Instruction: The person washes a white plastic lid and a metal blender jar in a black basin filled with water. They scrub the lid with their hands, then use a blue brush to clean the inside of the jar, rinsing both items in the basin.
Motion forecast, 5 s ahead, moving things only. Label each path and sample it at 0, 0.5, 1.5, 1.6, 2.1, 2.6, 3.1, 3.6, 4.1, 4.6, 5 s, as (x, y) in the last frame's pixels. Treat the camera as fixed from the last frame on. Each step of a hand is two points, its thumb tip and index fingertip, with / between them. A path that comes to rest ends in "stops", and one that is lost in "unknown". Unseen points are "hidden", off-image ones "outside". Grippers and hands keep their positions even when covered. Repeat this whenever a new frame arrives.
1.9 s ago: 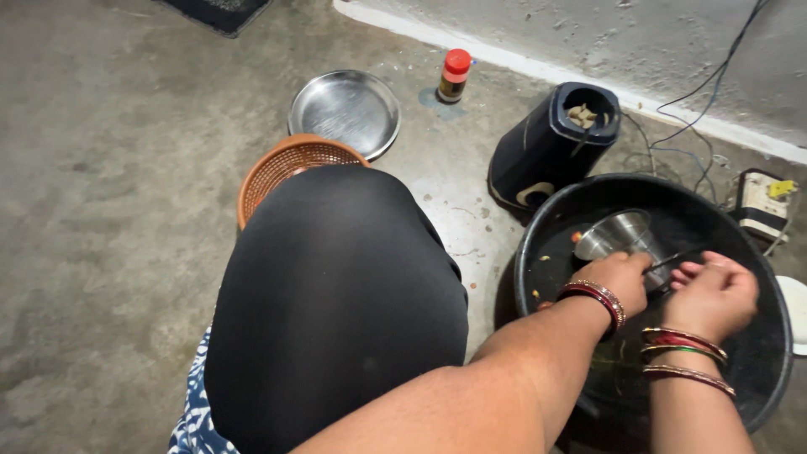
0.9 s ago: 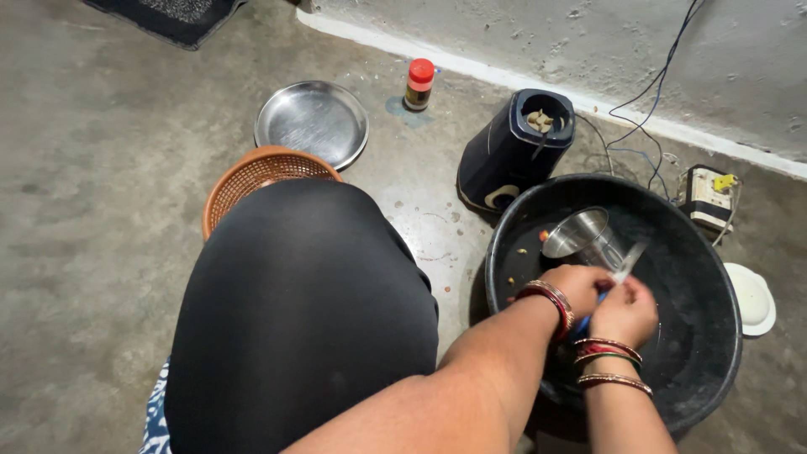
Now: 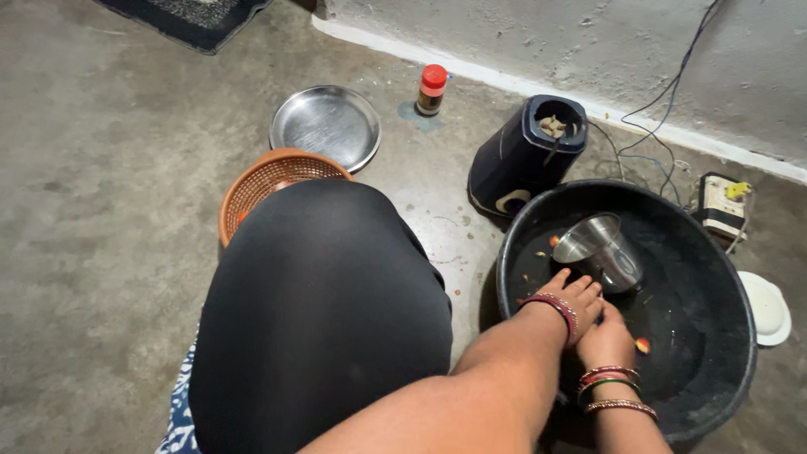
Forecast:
steel blender jar: (599, 252) (599, 252) (599, 252) (599, 252) (599, 252) (599, 252) (599, 252) (599, 252) (599, 252) (614, 221) (611, 237)
left hand: (582, 326)/(602, 294) (641, 299)/(639, 261) (738, 224)/(739, 179) (727, 218)/(734, 169) (722, 204)/(741, 149) (734, 160)/(739, 138) (726, 160)/(733, 138) (704, 176)/(723, 145) (642, 228)/(657, 186) (619, 253)/(611, 234) (585, 242)/(578, 236)
right hand: (591, 310)/(602, 298) (621, 290)/(631, 262) (754, 213)/(758, 182) (749, 208)/(751, 185) (728, 188)/(741, 160) (730, 152)/(740, 154) (722, 162)/(737, 140) (717, 155)/(727, 136) (654, 201)/(654, 191) (611, 239)/(614, 224) (621, 252)/(653, 234)

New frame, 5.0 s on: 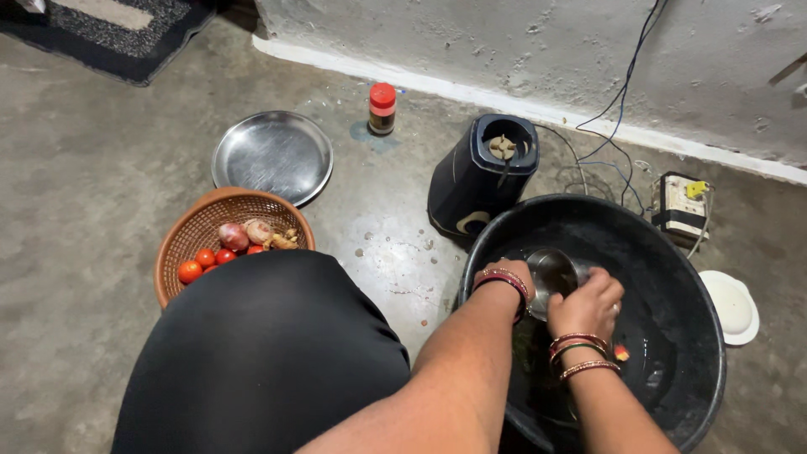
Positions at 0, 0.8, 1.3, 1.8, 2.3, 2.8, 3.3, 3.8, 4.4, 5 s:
steel blender jar: (551, 280) (572, 297) (566, 295) (555, 284) (572, 297) (559, 311) (563, 302) (561, 321) (567, 335) (570, 341)
left hand: (521, 293)/(516, 282) (546, 287)/(548, 248) (548, 259)/(569, 253) (536, 255)/(558, 248) (556, 274)/(582, 267) (555, 289)/(584, 282) (562, 279)/(580, 273) (560, 299)/(579, 285) (574, 301)/(579, 289) (579, 313)/(581, 295)
right hand: (562, 296)/(593, 275) (576, 316)/(568, 314) (635, 337)/(625, 338) (600, 281)/(579, 284) (541, 290)/(544, 287) (538, 293)/(541, 299) (533, 296)/(531, 289) (532, 359)/(524, 345) (521, 345)/(518, 330) (514, 338)/(514, 329)

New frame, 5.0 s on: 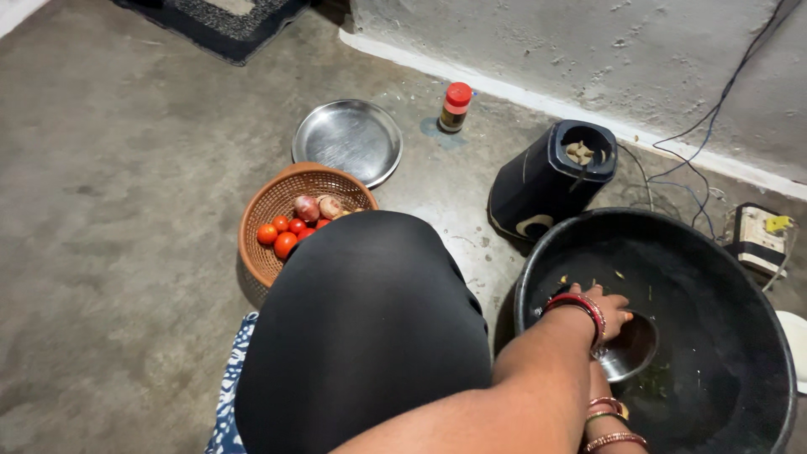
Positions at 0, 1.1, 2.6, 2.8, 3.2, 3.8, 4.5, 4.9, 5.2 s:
steel blender jar: (624, 346) (617, 338) (615, 342) (609, 335) (600, 340) (612, 340) (634, 339) (645, 347) (645, 341)
left hand: (629, 324)/(632, 308) (613, 304)/(612, 288) (609, 307)/(617, 297) (606, 308)/(608, 293) (584, 315)/(597, 297) (600, 306)/(602, 294) (603, 321)/(600, 300) (614, 334)/(611, 305) (615, 338)/(612, 303)
right hand: (558, 340)/(558, 332) (566, 325)/(556, 328) (561, 362)/(561, 359) (585, 369)/(578, 352) (553, 365)/(550, 354) (559, 361)/(569, 346) (587, 355)/(589, 344) (581, 351)/(593, 347) (595, 363)/(598, 360)

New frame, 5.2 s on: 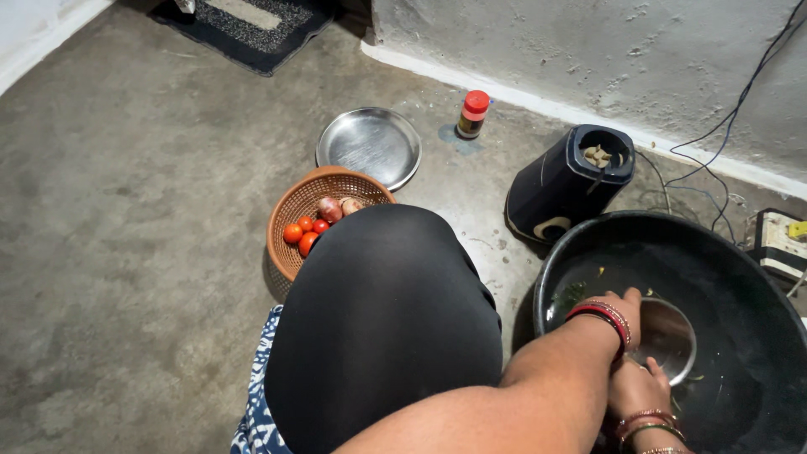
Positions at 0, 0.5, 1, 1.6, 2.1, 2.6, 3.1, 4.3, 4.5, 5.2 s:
steel blender jar: (657, 340) (659, 342) (652, 341) (647, 309) (636, 302) (626, 290) (620, 285) (635, 307) (641, 294) (641, 325)
left hand: (626, 335)/(623, 301) (638, 292)/(601, 276) (678, 324)/(650, 267) (615, 291)/(597, 266) (623, 276)/(621, 259) (600, 285)/(579, 259) (647, 285)/(658, 283) (608, 297)/(602, 263) (616, 286)/(610, 264) (629, 289)/(636, 282)
right hand: (607, 363)/(610, 360) (645, 338)/(648, 351) (699, 356)/(687, 353) (670, 311)/(672, 310) (647, 328)/(639, 315) (630, 381)/(618, 379) (682, 282)/(660, 284) (608, 366)/(605, 365) (681, 338)/(691, 350) (577, 356)/(579, 339)

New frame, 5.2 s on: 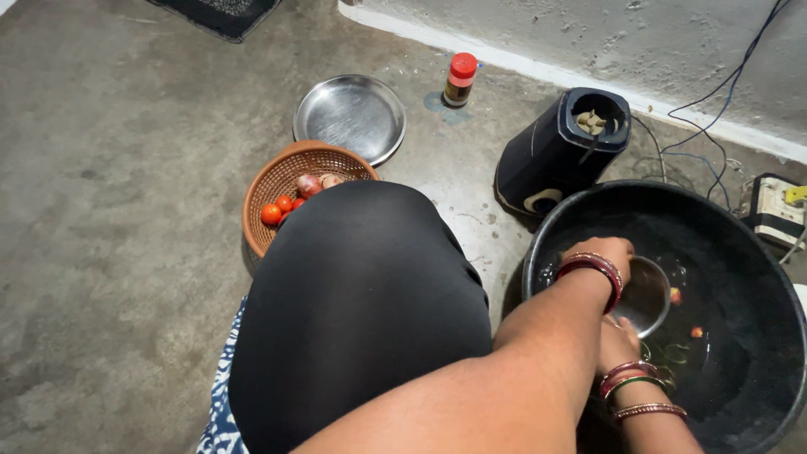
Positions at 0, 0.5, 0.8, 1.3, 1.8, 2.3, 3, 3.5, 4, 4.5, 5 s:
steel blender jar: (634, 296) (629, 318) (640, 320) (638, 316) (636, 320) (627, 317) (621, 307) (621, 305) (611, 305) (609, 306) (606, 318)
left hand: (623, 261)/(630, 253) (634, 285)/(638, 279) (642, 302)/(631, 277) (645, 288)/(636, 273) (640, 293)/(643, 281) (642, 286)/(636, 277) (624, 275)/(618, 266) (624, 272)/(627, 268) (618, 266)/(630, 267) (616, 269)/(629, 270) (620, 281)/(630, 283)
right hand: (569, 329)/(571, 311) (564, 321)/(568, 310) (568, 330)/(576, 315) (567, 328)/(581, 304) (574, 333)/(586, 312) (555, 329)/(565, 303) (565, 335)/(571, 309) (596, 313)/(590, 299) (583, 290)/(592, 284) (591, 282)/(594, 286) (576, 293)/(583, 290)

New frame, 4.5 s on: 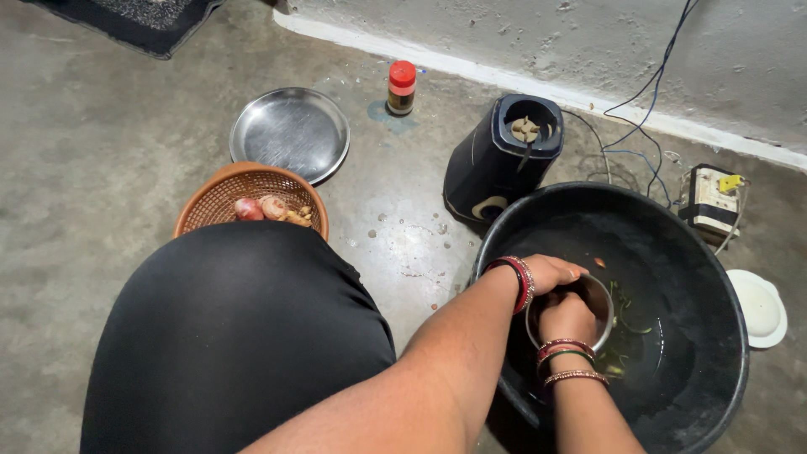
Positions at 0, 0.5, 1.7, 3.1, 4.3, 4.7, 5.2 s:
steel blender jar: (571, 313) (569, 325) (576, 339) (565, 324) (572, 333) (583, 326) (579, 329)
left hand: (576, 275)/(589, 276) (580, 287)/(591, 289) (597, 310)/(606, 311) (583, 290)/(588, 289) (581, 295)/(584, 290) (583, 288)/(579, 278) (590, 292)/(592, 289)
right hand: (550, 291)/(555, 294) (536, 303)/(545, 299) (542, 318)/(545, 316) (532, 365)/(529, 342) (532, 356)/(533, 341) (534, 331)/(536, 321) (547, 370)/(544, 348)

